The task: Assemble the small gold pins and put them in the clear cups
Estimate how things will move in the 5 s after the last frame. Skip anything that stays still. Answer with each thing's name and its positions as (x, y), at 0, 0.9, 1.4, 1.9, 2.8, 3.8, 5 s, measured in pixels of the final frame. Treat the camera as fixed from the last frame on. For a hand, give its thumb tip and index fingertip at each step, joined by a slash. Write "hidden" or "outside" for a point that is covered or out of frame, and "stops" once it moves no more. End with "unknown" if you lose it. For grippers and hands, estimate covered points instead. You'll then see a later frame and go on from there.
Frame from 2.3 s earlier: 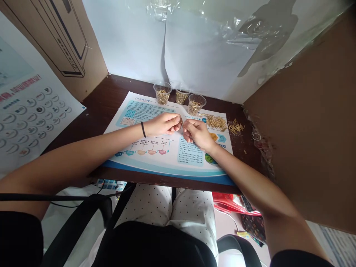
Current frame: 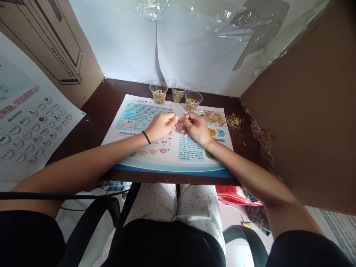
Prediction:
left hand: (178, 118)/(177, 125) (180, 128)/(186, 106) (180, 128)/(186, 106) (180, 126)/(185, 111) (173, 105)/(176, 105) (159, 94)/(159, 92) (170, 116)/(162, 115)
right hand: (181, 117)/(184, 124) (176, 122)/(181, 124) (174, 126)/(183, 125) (179, 118)/(182, 123) (179, 123)/(181, 123) (178, 123)/(180, 124) (181, 121)/(183, 121)

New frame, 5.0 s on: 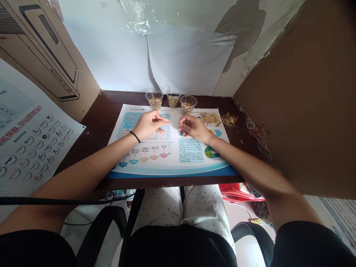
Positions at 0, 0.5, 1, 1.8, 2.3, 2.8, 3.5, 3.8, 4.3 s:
left hand: (167, 121)/(160, 122) (166, 122)/(161, 122) (166, 120)/(161, 120) (169, 120)/(165, 121) (169, 121)/(171, 121) (170, 123)/(170, 128) (172, 123)/(166, 135) stops
right hand: (178, 125)/(181, 126) (178, 126)/(180, 126) (178, 126)/(181, 127) (178, 126)/(180, 127) (177, 121)/(183, 129) (176, 122)/(182, 129) (177, 128)/(181, 134) stops

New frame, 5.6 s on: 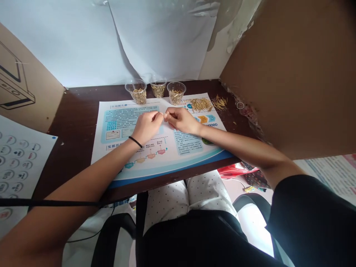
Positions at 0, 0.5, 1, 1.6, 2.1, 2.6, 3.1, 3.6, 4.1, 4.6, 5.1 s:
left hand: (160, 116)/(157, 126) (159, 109)/(157, 121) (158, 111)/(155, 120) (159, 108)/(154, 124) (160, 112)/(158, 126) (161, 114)/(157, 124) (161, 116)/(158, 126) (162, 117)/(158, 127) (160, 118)/(157, 130) (158, 117)/(153, 128) (157, 112)/(153, 125)
right hand: (162, 116)/(169, 123) (161, 112)/(162, 120) (158, 113)/(164, 122) (162, 109)/(167, 121) (163, 117)/(168, 125) (163, 119)/(169, 128) (164, 119)/(172, 127) (164, 118)/(173, 127) (163, 120)/(171, 127) (161, 119)/(166, 126) (161, 118)/(160, 122)

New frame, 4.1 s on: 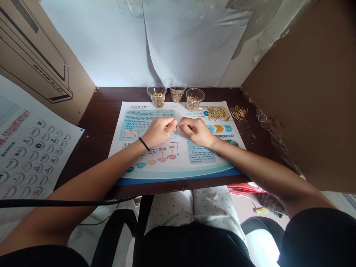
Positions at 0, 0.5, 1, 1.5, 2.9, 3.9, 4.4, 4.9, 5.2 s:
small gold pin: (178, 124) (176, 121) (175, 119) (176, 121) (180, 124) (180, 121) (181, 122) (210, 100) hidden
left hand: (176, 121)/(171, 134) (174, 121)/(168, 131) (174, 115)/(169, 128) (175, 117)/(170, 130) (176, 121)/(174, 131) (175, 119)/(174, 126) (176, 122)/(176, 129) (179, 120)/(179, 127) (180, 122)/(180, 129)
right hand: (179, 124)/(186, 132) (177, 123)/(181, 131) (177, 122)/(175, 125) (178, 122)/(183, 129) (181, 124)/(187, 132) (181, 121)/(184, 127) (182, 121)/(186, 127) (206, 102)/(210, 107) (216, 97)/(221, 105)

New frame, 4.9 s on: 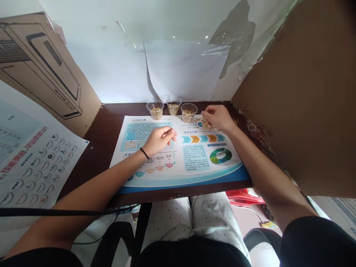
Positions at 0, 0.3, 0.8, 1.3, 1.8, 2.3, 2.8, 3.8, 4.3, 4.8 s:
small gold pin: hidden hidden hidden (188, 107) (204, 113) (198, 113) (182, 132) (182, 132) (181, 135) (180, 135)
small gold pin part: hidden hidden hidden hidden hidden (176, 95) (172, 127) (177, 129) (177, 132) (179, 134)
left hand: (176, 131)/(176, 138) (176, 133)/(177, 140) (176, 134)/(176, 141) (174, 120)/(176, 124) (173, 106)/(174, 105) (177, 96)/(175, 106) (173, 122)/(172, 135) (177, 129)/(172, 141) (176, 128)/(175, 138) (178, 131)/(177, 140)
right hand: (199, 115)/(203, 120) (209, 111)/(214, 117) (189, 115)/(185, 114) (188, 106)/(188, 108) (205, 113)/(207, 112) (200, 115)/(200, 112) (180, 128)/(184, 136) (182, 130)/(184, 139) (180, 133)/(183, 142) (179, 134)/(184, 143)

